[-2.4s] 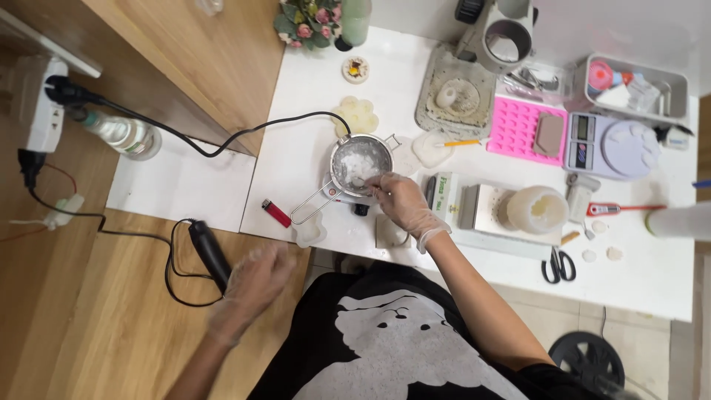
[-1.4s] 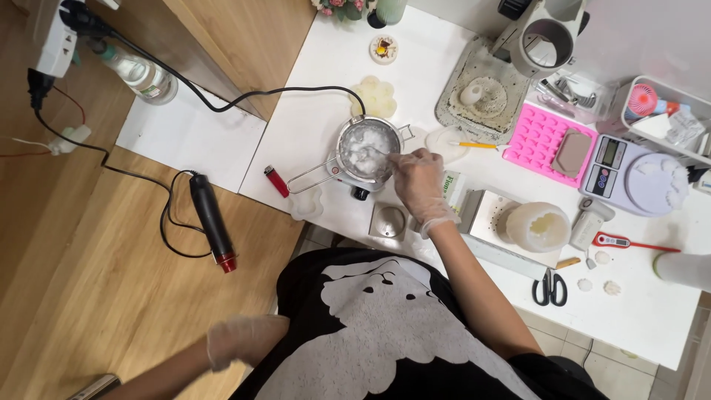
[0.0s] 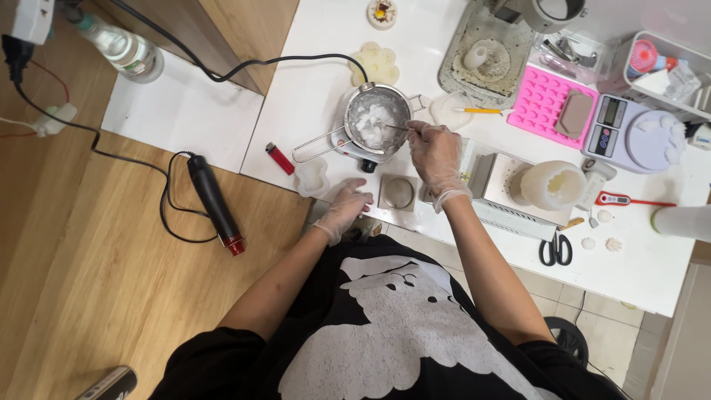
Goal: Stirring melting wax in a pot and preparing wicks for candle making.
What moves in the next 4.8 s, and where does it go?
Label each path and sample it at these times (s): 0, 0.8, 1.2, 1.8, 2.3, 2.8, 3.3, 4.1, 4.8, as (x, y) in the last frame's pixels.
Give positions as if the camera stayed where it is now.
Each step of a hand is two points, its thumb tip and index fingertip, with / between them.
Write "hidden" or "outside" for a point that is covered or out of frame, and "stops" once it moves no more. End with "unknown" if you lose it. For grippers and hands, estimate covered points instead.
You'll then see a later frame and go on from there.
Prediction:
metal stirring spoon: (402, 129) (417, 118) stops
yellow craft knife: (481, 110) (481, 110) (481, 110) (481, 110) (481, 110) (691, 295) (396, 236) (377, 209) (376, 211)
left hand: (371, 195)/(369, 185) (348, 216)/(343, 207) (339, 207)/(337, 201) (372, 234)/(361, 227) (390, 263)/(372, 258) (419, 236)/(409, 234) (352, 228)/(348, 219) (342, 213)/(334, 186) (338, 213)/(333, 185)
right hand: (410, 133)/(408, 129) (432, 135)/(447, 108) (599, 223)/(614, 208) (549, 121)/(543, 105) (524, 103)/(524, 100) (684, 241)/(652, 242) (390, 233)/(393, 227) (366, 198)/(370, 196) (362, 192)/(363, 195)

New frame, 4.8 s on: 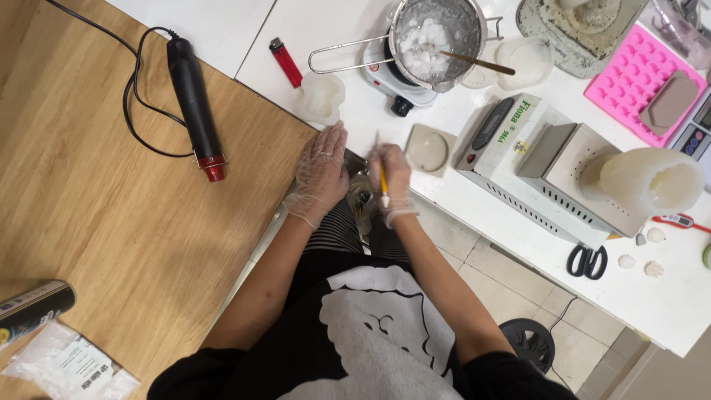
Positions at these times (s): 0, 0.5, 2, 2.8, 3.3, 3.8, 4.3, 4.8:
yellow craft knife: (382, 176) (389, 181) (463, 195) (480, 86) (487, 162) (429, 179) (431, 188) (431, 175)
left hand: (339, 168)/(342, 130) (340, 169)/(342, 129) (389, 145)/(392, 141) (450, 67)/(451, 59) (443, 17)/(450, 18) (378, 162)/(379, 142) (371, 149)/(372, 152) (424, 26)/(424, 31)
right hand: (375, 148)/(375, 152) (381, 154)/(385, 158) (459, 157)/(460, 161) (469, 66)/(473, 66) (477, 137)/(475, 142) (433, 171)/(427, 169) (439, 180)/(433, 177) (442, 166)/(440, 169)

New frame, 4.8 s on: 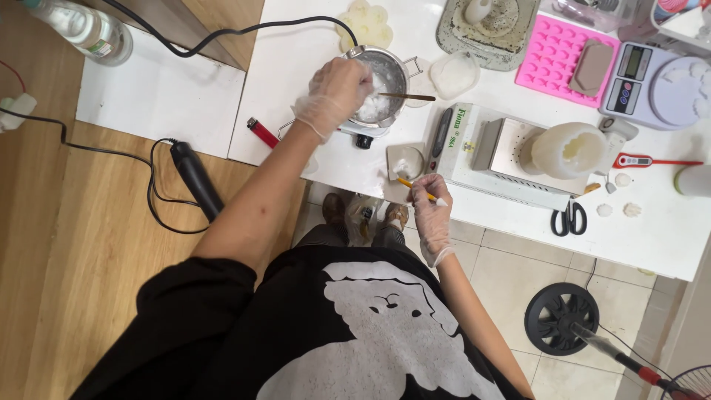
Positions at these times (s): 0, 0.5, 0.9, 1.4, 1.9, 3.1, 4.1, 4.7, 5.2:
yellow craft knife: (414, 189) (406, 182) (375, 183) (346, 160) (317, 128) (314, 125) (313, 138) (352, 153) (351, 158)
translucent white silicone mold: (308, 162) (308, 162) (302, 157) (246, 133) (207, 125) (216, 131) stops
left hand: (367, 87)/(368, 89) (288, 68)/(291, 54) (320, 167)/(283, 150) (239, 148)/(235, 147) (228, 144)/(203, 131) (280, 156)/(278, 132) (302, 146)/(293, 118) (300, 184)/(286, 158) (310, 188)/(295, 163)
right hand: (415, 183)/(415, 186) (409, 186)/(402, 179) (391, 192)/(387, 189) (357, 176)/(358, 167) (327, 156)/(325, 156) (324, 137)/(325, 137) (325, 147)/(324, 140) (364, 170)/(362, 158) (366, 179)/(361, 160)

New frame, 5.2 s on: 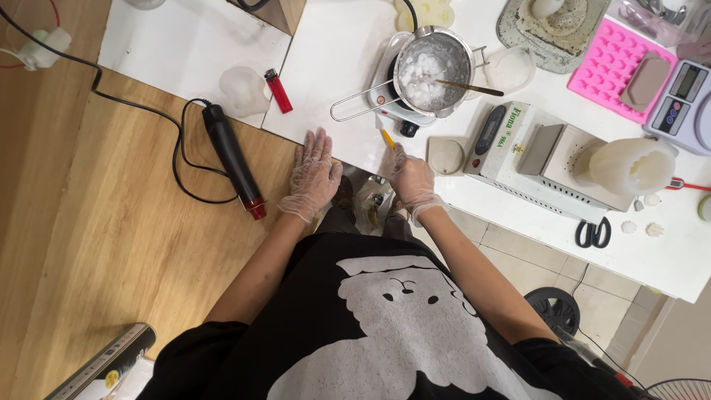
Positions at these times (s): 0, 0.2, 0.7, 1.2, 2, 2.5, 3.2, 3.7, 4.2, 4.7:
yellow craft knife: (387, 138) (387, 141) (384, 141) (393, 155) (382, 135) (388, 136) hidden hidden hidden hidden
left hand: (340, 165)/(327, 136) (339, 165)/(327, 136) (339, 164)/(327, 134) (380, 176)/(390, 139) (354, 162)/(336, 121) stops
right hand: (400, 162)/(397, 141) (400, 164)/(398, 141) (395, 165)/(398, 142) (392, 155)/(399, 157) (389, 146)/(386, 125) (389, 138)/(395, 146) (378, 142)/(384, 142) (378, 145)/(383, 143) (381, 139)/(383, 139) (386, 145)/(387, 142)

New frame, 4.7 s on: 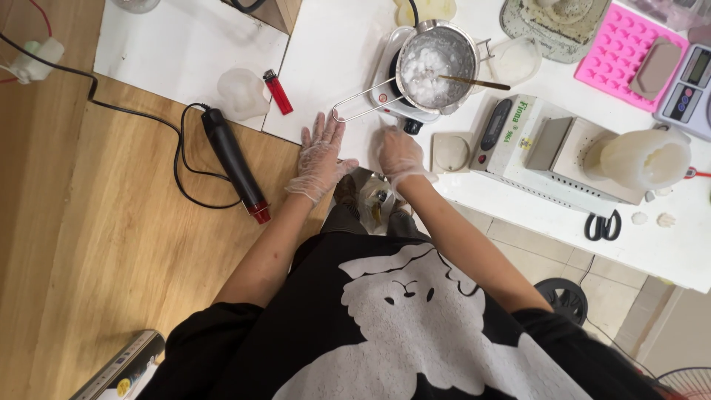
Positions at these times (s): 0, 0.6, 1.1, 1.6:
right hand: (389, 143)/(390, 139) (370, 135)/(376, 138) (372, 144)/(374, 143) (403, 153)/(409, 151)

